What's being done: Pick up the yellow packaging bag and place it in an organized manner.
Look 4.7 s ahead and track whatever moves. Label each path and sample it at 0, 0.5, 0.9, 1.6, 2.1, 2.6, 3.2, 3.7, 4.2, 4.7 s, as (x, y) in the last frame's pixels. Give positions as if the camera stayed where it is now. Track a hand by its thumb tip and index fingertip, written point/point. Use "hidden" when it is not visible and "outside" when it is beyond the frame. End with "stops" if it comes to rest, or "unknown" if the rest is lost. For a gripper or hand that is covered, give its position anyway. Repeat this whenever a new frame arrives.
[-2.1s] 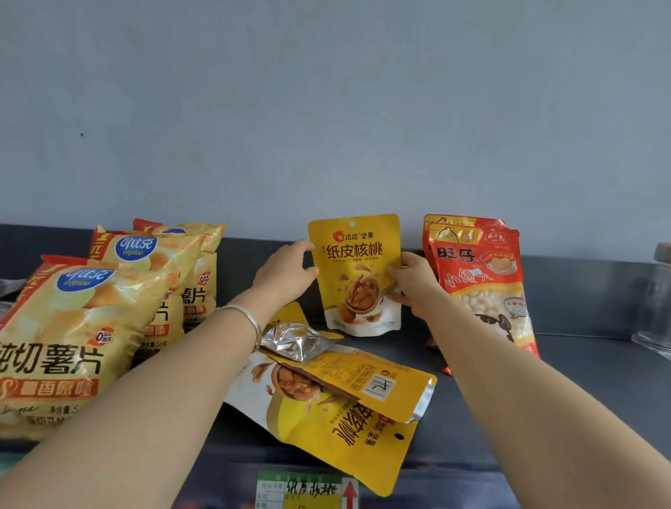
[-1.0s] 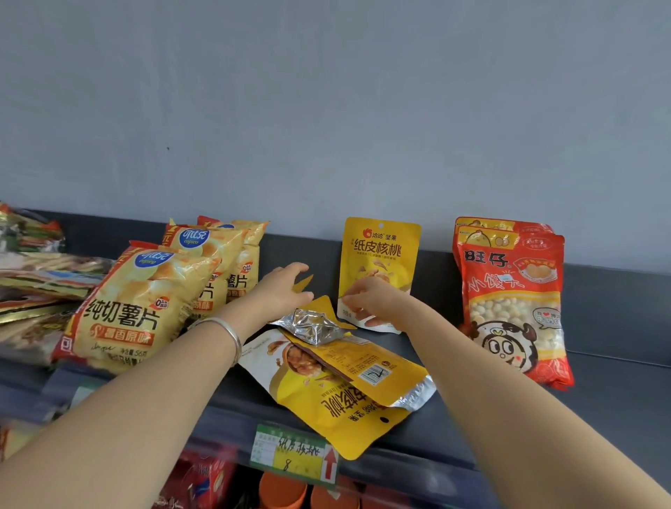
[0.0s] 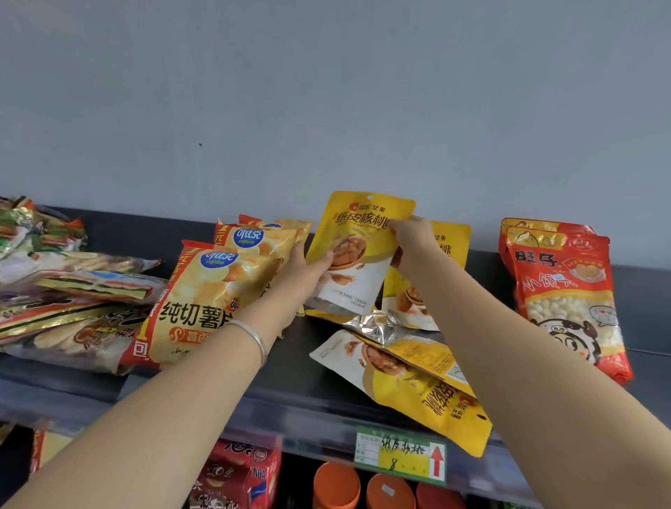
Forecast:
yellow paper-shell walnut pouch: (356, 254) (408, 225) (443, 276) (427, 281) (434, 276) stops
yellow paper-shell walnut pouch: (369, 324) (369, 324) (376, 330) (361, 330) (358, 325) (342, 285) (350, 274) (363, 259) (444, 259) (449, 289)
yellow herbal walnut pouch: (425, 359) (425, 359) (425, 359) (425, 359) (425, 359) (425, 359) (425, 359) (425, 359) (425, 359) (403, 368)
left hand: (337, 246)/(309, 237) (393, 243)/(388, 239) (409, 338)/(399, 328) (376, 322)/(382, 328) (369, 322)/(360, 308) (346, 291)/(334, 285) (338, 255)/(348, 256) (334, 237)/(346, 241) (419, 250)/(423, 251) (419, 358)/(408, 345)
right hand: (387, 228)/(383, 222) (437, 244)/(437, 247) (479, 290)/(467, 286) (451, 302)/(445, 291) (389, 291)/(399, 304) (376, 277)/(373, 272) (355, 265)/(352, 261) (381, 255)/(391, 251) (478, 253)/(471, 247) (490, 278)/(479, 277)

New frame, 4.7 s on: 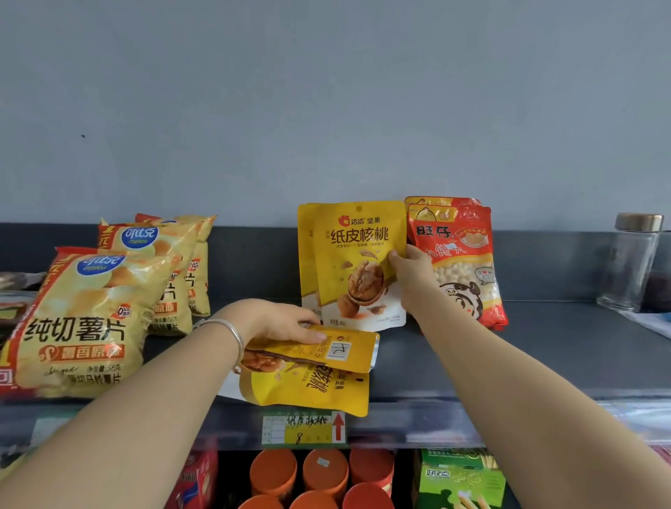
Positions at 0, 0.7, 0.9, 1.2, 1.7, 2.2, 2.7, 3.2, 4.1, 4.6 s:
yellow paper-shell walnut pouch: (360, 268) (341, 270) (343, 269) (341, 270) (339, 266) (339, 266) (339, 266) (339, 266) hidden hidden
yellow herbal walnut pouch: (317, 347) (291, 345) (290, 346) (291, 345) (292, 345) (267, 352) (251, 352) (287, 302) (339, 279) (343, 280)
left hand: (328, 336)/(323, 325) (303, 326)/(296, 331) (304, 322)/(300, 325) (306, 318)/(304, 319) (300, 309)/(298, 310) (239, 328)/(251, 329) (242, 323)/(226, 359) (248, 295)/(239, 243) (311, 298)/(295, 249) (300, 289)/(273, 242)
right hand: (392, 253)/(383, 253) (371, 263)/(363, 259) (364, 266)/(368, 258) (375, 261)/(392, 246) (338, 273)/(333, 263) (221, 338)/(256, 350) (247, 361)/(247, 363) (319, 278)/(315, 283) (374, 298)/(365, 289) (382, 289)/(398, 257)

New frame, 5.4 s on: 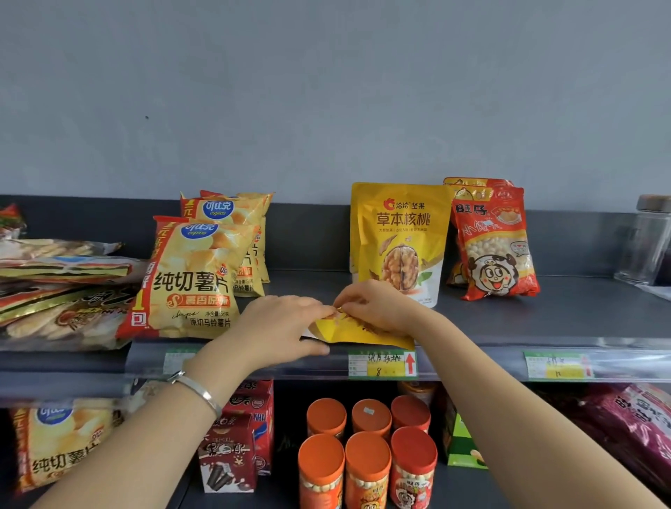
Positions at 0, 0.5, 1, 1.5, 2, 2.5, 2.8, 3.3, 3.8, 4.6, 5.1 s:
yellow herbal walnut pouch: (404, 250) (404, 250) (404, 250) (404, 250) hidden hidden hidden hidden hidden (444, 241) (436, 238)
yellow paper-shell walnut pouch: (338, 327) (293, 246) (298, 258) (359, 238) (409, 258) (402, 258) (405, 257) (423, 257) (412, 255) (401, 254) (387, 254)
left hand: (334, 339)/(342, 294) (271, 246)/(277, 261) (287, 290)/(295, 247) (331, 261)/(316, 238) (376, 264)/(381, 261) (367, 258)/(356, 244) (377, 248)/(362, 228) (416, 205)/(374, 172) (448, 195)/(429, 178) (432, 200)/(403, 186) (417, 199)/(389, 187)
right hand: (342, 302)/(330, 305) (352, 222)/(356, 225) (280, 265)/(281, 251) (395, 242)/(390, 249) (438, 282)/(448, 275) (431, 278)/(433, 264) (445, 266)/(448, 251) (457, 238)/(455, 232) (441, 197)/(435, 199) (418, 222)/(395, 233) (411, 220)/(388, 228)

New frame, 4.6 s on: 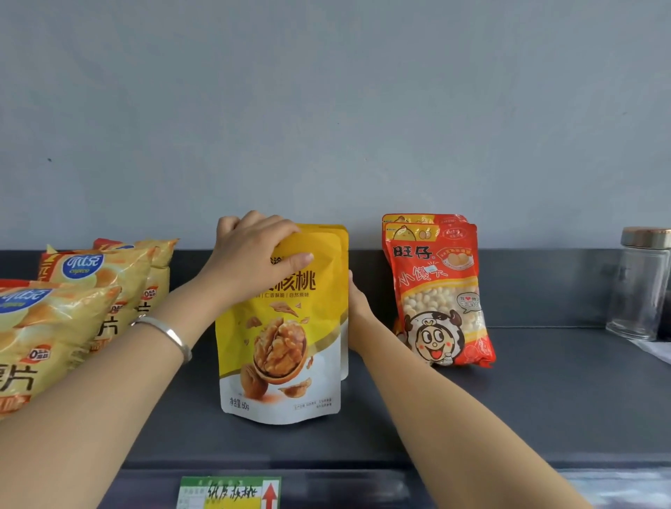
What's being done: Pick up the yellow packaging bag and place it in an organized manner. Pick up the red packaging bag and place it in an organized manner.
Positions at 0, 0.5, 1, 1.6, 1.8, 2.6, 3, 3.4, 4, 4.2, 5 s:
yellow herbal walnut pouch: (344, 304) (326, 303) (343, 304) (343, 304) (343, 304) (343, 304) hidden hidden hidden hidden hidden
yellow paper-shell walnut pouch: (280, 325) (260, 326) (261, 328) (261, 328) (261, 328) (261, 328) (261, 328) (261, 328) hidden hidden hidden
left hand: (315, 253)/(302, 231) (295, 252)/(282, 233) (362, 226)/(355, 215) (431, 326)/(387, 281) (435, 322)/(385, 286) (412, 233)/(414, 222) (137, 180)/(152, 170) outside outside outside outside
right hand: (343, 270)/(322, 282) (335, 268)/(314, 276) (369, 256)/(372, 245) (441, 282)/(454, 286) (438, 281)/(441, 283) (413, 223)/(412, 217) (218, 169)/(221, 153) outside outside outside outside

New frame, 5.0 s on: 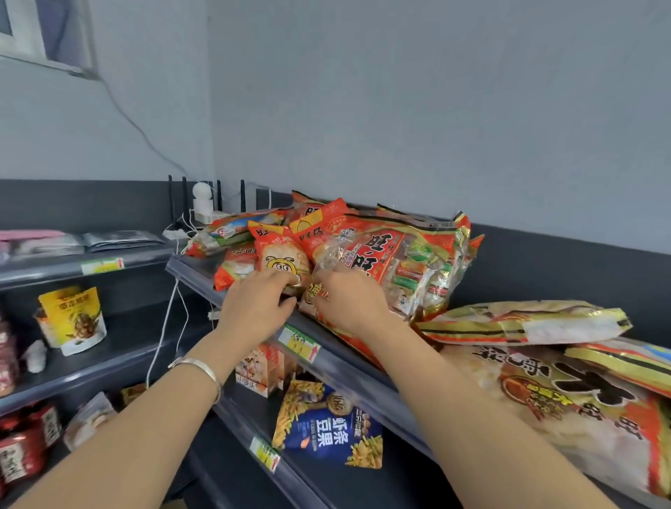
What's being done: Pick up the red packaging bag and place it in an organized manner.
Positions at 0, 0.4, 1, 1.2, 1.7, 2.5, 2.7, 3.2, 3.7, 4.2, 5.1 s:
red snack bag with bee cartoon: (281, 257) (281, 257) (282, 263) (283, 268) (288, 268) (287, 267) (288, 267) (287, 266) (291, 259) (268, 216) (256, 224)
red snack bag with panda cartoon: (320, 222) (320, 222) (320, 222) (320, 222) (320, 222) (324, 245) (327, 245) (323, 241) (324, 234) (320, 206) (319, 198)
left hand: (295, 293)/(297, 273) (262, 263)/(262, 249) (277, 247)/(270, 238) (289, 247)/(270, 233) (292, 248)/(264, 230) (294, 250)/(270, 223) (295, 249)/(271, 223) (296, 250)/(269, 222) (298, 241)/(284, 236) (277, 203)/(259, 180) (257, 208)/(242, 196)
right hand: (316, 295)/(317, 278) (289, 262)/(291, 249) (279, 245)/(289, 241) (280, 257)/(289, 254) (291, 253)/(302, 252) (325, 237)/(338, 230) (328, 236)/(353, 220) (327, 229)/(351, 227) (336, 220)/(349, 225) (334, 190)/(334, 192) (347, 167)/(342, 183)

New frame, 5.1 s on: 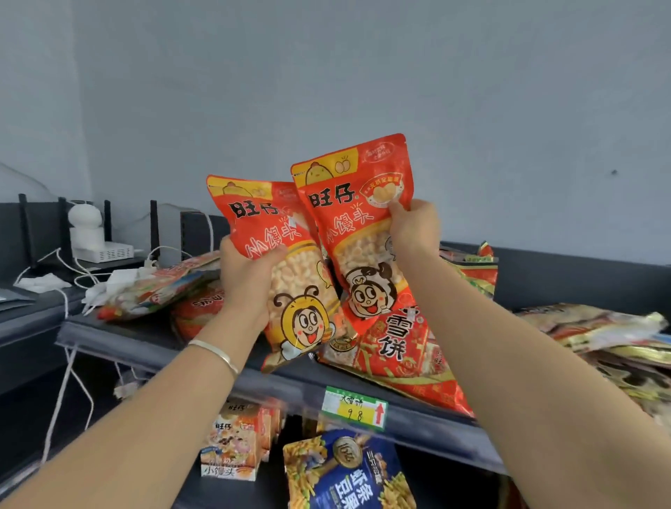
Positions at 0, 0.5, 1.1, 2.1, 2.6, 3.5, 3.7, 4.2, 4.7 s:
red snack bag with bee cartoon: (285, 268) (439, 258) outside outside outside outside outside outside outside
red snack bag with panda cartoon: (362, 231) (530, 234) outside outside outside outside outside outside outside
left hand: (291, 248)/(257, 232) (457, 232)/(418, 212) outside outside outside outside outside outside outside
right hand: (395, 195)/(386, 213) (573, 194)/(589, 211) outside outside outside outside outside outside outside

